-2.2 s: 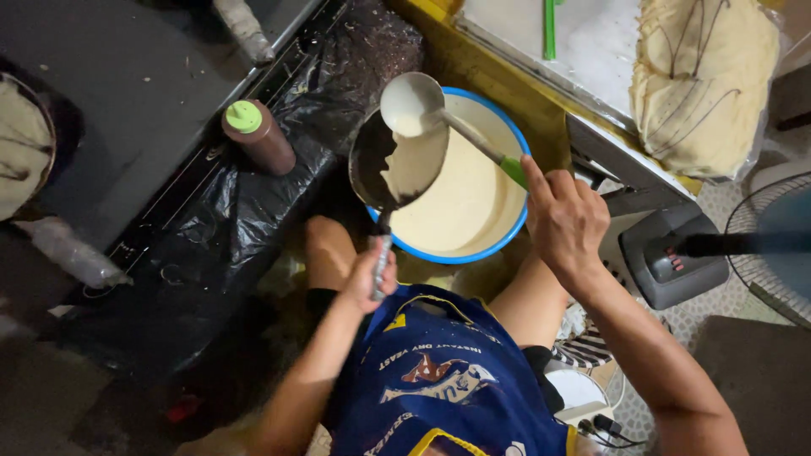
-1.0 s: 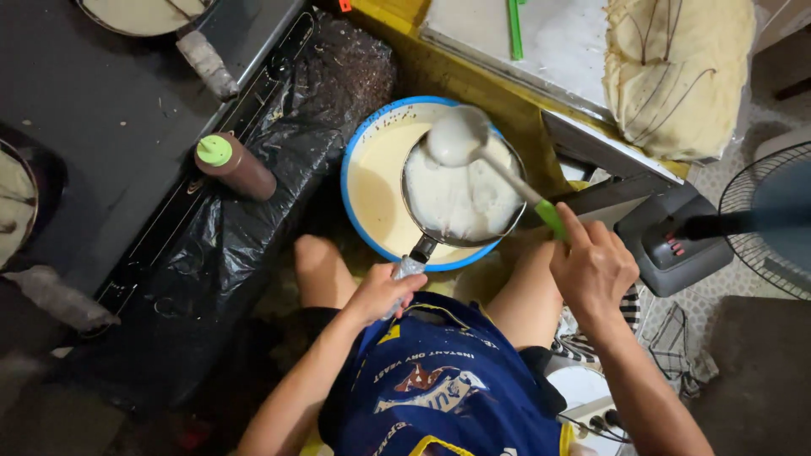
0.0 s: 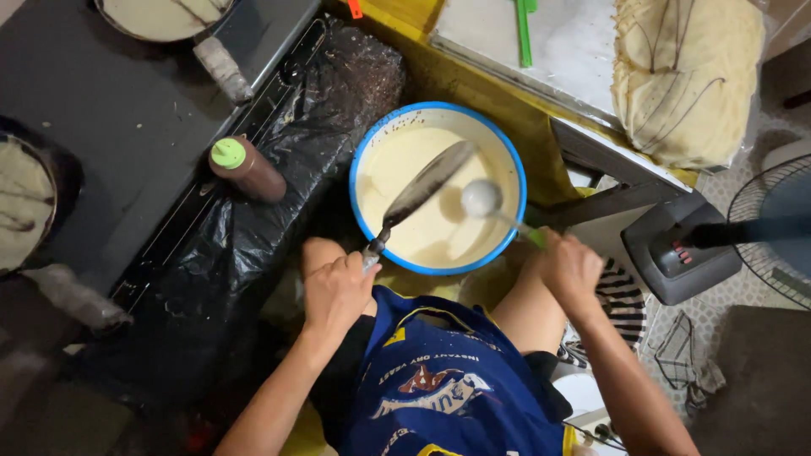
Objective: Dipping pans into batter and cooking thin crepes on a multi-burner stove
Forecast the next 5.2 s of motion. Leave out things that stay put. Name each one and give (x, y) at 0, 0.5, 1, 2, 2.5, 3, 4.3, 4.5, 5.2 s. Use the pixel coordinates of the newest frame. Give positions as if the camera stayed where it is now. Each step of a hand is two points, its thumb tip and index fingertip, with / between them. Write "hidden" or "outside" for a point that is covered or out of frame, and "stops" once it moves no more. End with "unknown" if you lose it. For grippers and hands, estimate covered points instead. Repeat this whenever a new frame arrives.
small frying pan with wrapped handle: (428, 185) (436, 184) (436, 176) outside hidden hidden (57, 196) stops
small frying pan with wrapped handle: (22, 205) (22, 205) (22, 205) (489, 75) (710, 58) (711, 50) (153, 258) (213, 236) (457, 231)
ladle with green handle: (507, 219) (484, 248) (493, 253) (517, 267) stops
chocolate squeeze bottle with green cap: (248, 171) (248, 171) (248, 171) (248, 171) (248, 171) (248, 171) (289, 165) (311, 139) (521, 228)
left hand: (377, 265)/(354, 269) (378, 252)/(371, 247) (355, 271)/(339, 258) (61, 274)/(95, 254) unknown
right hand: (545, 253)/(544, 237) (521, 263)/(519, 275) (222, 257)/(230, 259) (575, 198)/(561, 201) (697, 165)/(730, 132) (720, 147)/(745, 111) (283, 203)/(309, 134) (301, 167)/(317, 133) (529, 247)/(534, 210)

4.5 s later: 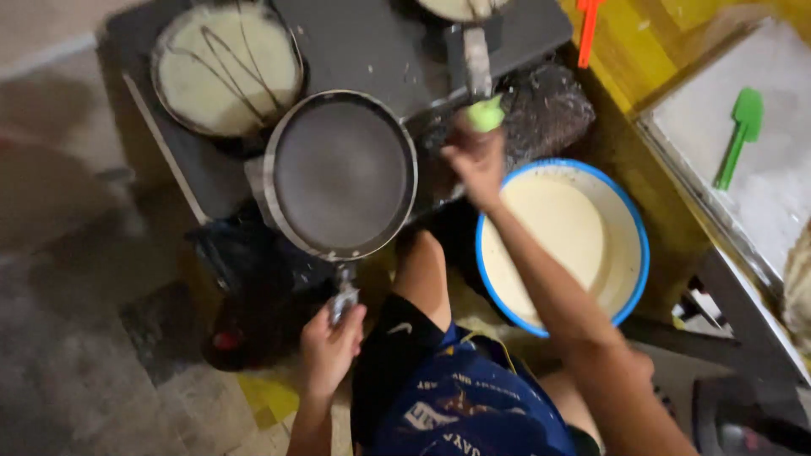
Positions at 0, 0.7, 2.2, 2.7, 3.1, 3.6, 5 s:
small frying pan with wrapped handle: (341, 175) (548, 278) (529, 230) (538, 216) (522, 190) (535, 176) (554, 232)
ladle with green handle: (597, 342) (597, 342) (622, 299) (602, 288) (611, 232) (603, 240) (622, 281)
chocolate squeeze bottle with green cap: (480, 133) (621, 308) (420, 147) stops
left hand: (362, 307)/(358, 323) (489, 345)/(476, 365) (465, 286)/(443, 296) (479, 261)/(458, 271) (474, 245)/(463, 264) (499, 270)/(494, 286) (489, 287)/(460, 284)
right hand: (442, 152)/(474, 129) (614, 329)/(632, 297) (658, 335)/(656, 328) (660, 360)/(668, 335) (659, 310)/(672, 280) (654, 327)/(666, 292) (644, 350)/(659, 336)

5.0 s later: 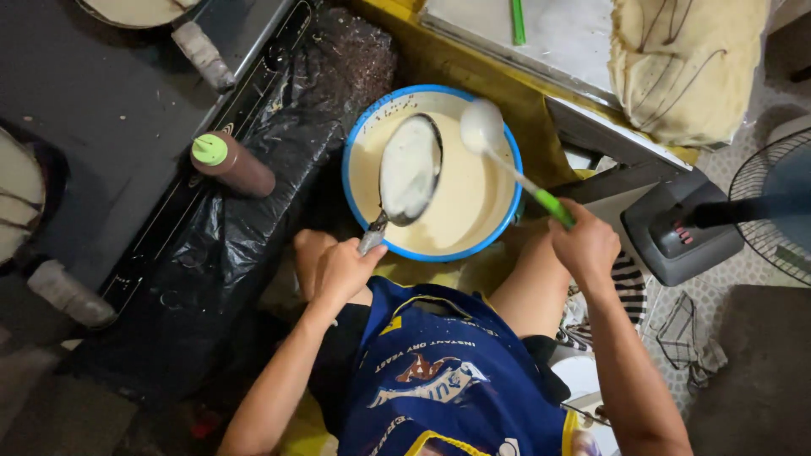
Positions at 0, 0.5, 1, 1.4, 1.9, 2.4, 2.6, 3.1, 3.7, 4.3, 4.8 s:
small frying pan with wrapped handle: (411, 168) (433, 183) (421, 164) (416, 151) outside outside outside stops
small frying pan with wrapped handle: (139, 8) (139, 8) (139, 8) (139, 8) outside (502, 23) (659, 48) (688, 18) outside outside outside
ladle with green handle: (512, 172) (481, 230) (481, 242) (494, 255) stops
thin crepe with chocolate lines: (139, 8) (139, 8) (139, 8) (139, 8) outside (504, 28) (657, 52) (667, 38) (677, 24) (677, 24) (663, 63)
left hand: (384, 250)/(362, 261) (366, 248)/(347, 241) (377, 240)/(362, 247) (376, 242)/(362, 255) (311, 133)/(318, 149) (199, 37)/(227, 47) (165, 89)/(223, 65) (305, 204)/(358, 207) (429, 216)/(422, 193) unknown
right hand: (553, 224)/(561, 204) (517, 248)/(506, 248) (482, 263)/(487, 230) (269, 104)/(280, 73) outside (565, 155)/(532, 134) (640, 178)/(634, 165) (685, 126)/(713, 95) (596, 123)/(603, 112) (513, 87)/(505, 82) (697, 32)/(701, 29)

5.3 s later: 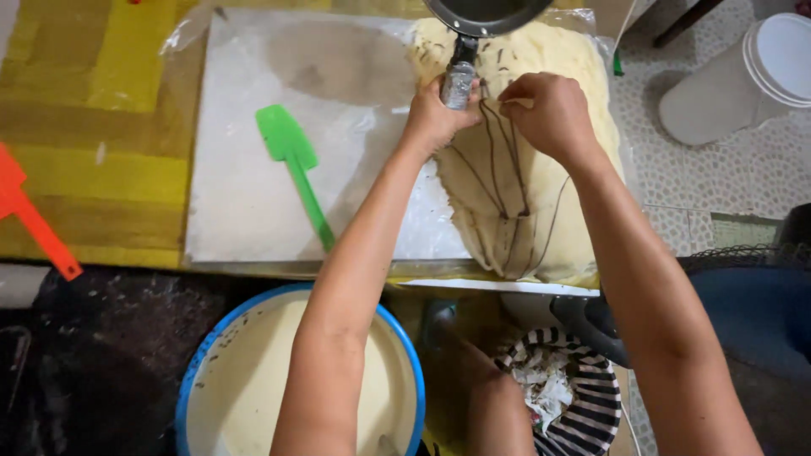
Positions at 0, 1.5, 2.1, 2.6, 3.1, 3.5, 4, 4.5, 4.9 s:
small frying pan with wrapped handle: (488, 10) outside outside outside outside outside outside (197, 444) outside
ladle with green handle: (388, 446) (388, 446) (388, 446) (388, 446) (388, 446) (401, 426) (389, 450) outside outside
thin crepe with chocolate lines: (504, 146) hidden (489, 112) stops
left hand: (476, 121)/(472, 86) outside outside outside outside outside outside outside outside
right hand: (509, 107)/(509, 99) outside outside outside/(281, 452) outside (444, 401)/(446, 390) (491, 415)/(475, 391) outside outside

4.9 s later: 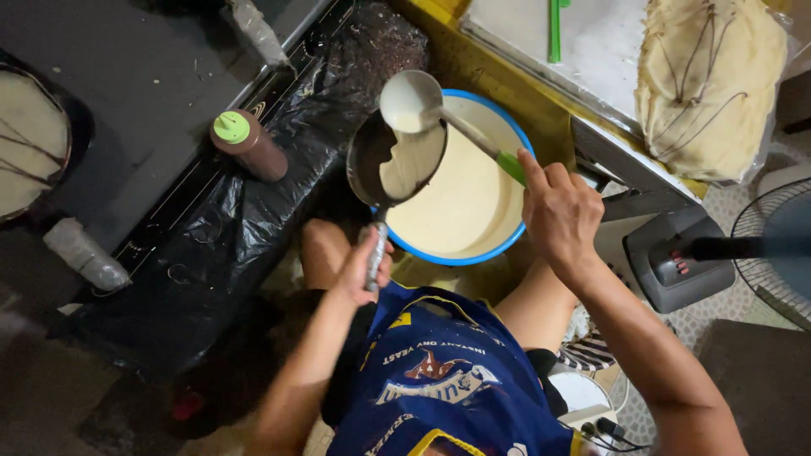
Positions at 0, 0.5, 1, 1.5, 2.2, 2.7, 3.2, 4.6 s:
small frying pan with wrapped handle: (23, 144) (23, 144) (23, 144) (23, 144) (23, 144) (23, 144) (23, 144) outside
small frying pan with wrapped handle: (397, 155) (446, 145) (464, 187) (491, 184) (480, 180) (508, 189) (445, 176) (404, 157)
ladle with green handle: (466, 129) (472, 175) (509, 182) (531, 170) (539, 175) (546, 158) (533, 214) hidden
left hand: (372, 228)/(388, 249) (413, 217)/(417, 242) (418, 252)/(399, 264) (429, 257)/(421, 271) (416, 248)/(412, 264) (433, 262)/(429, 275) (376, 250)/(351, 243) (302, 226)/(310, 234)
right hand: (537, 179)/(522, 151) (541, 224)/(531, 197) (544, 241)/(552, 215) (559, 238)/(571, 208) (575, 246)/(586, 214) (594, 230)/(587, 204) (559, 262)/(566, 241) (64, 229)/(67, 241)

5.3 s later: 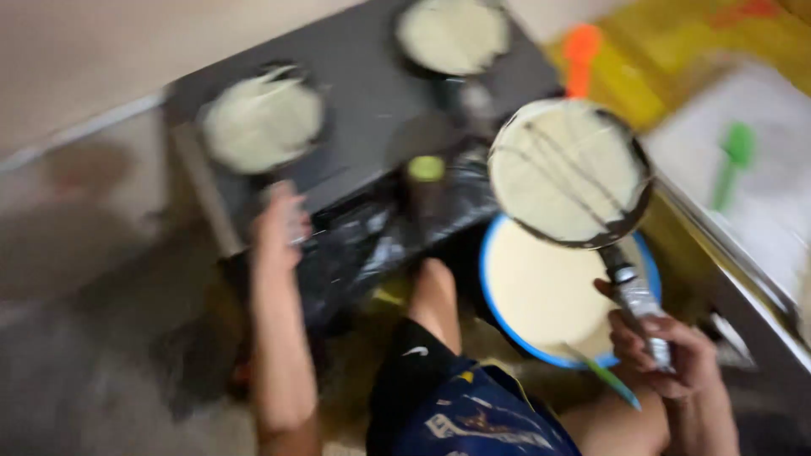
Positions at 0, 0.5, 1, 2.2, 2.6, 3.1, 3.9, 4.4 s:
small frying pan with wrapped handle: (569, 172) outside outside (335, 252) (596, 313) (586, 292) (469, 240) (558, 291)
small frying pan with wrapped handle: (262, 120) hidden hidden (297, 164) stops
ladle with green handle: (606, 376) (606, 376) (606, 376) (606, 376) (606, 376) hidden hidden (644, 344)
chocolate squeeze bottle with green cap: (427, 185) (427, 185) (427, 185) (496, 216) (654, 327) (661, 377) (436, 187) (436, 187)
right hand: (651, 327)/(603, 287) outside outside (462, 231)/(487, 204) (644, 357)/(661, 327) (639, 386)/(672, 361) (526, 328)/(537, 293) (682, 377)/(679, 370)

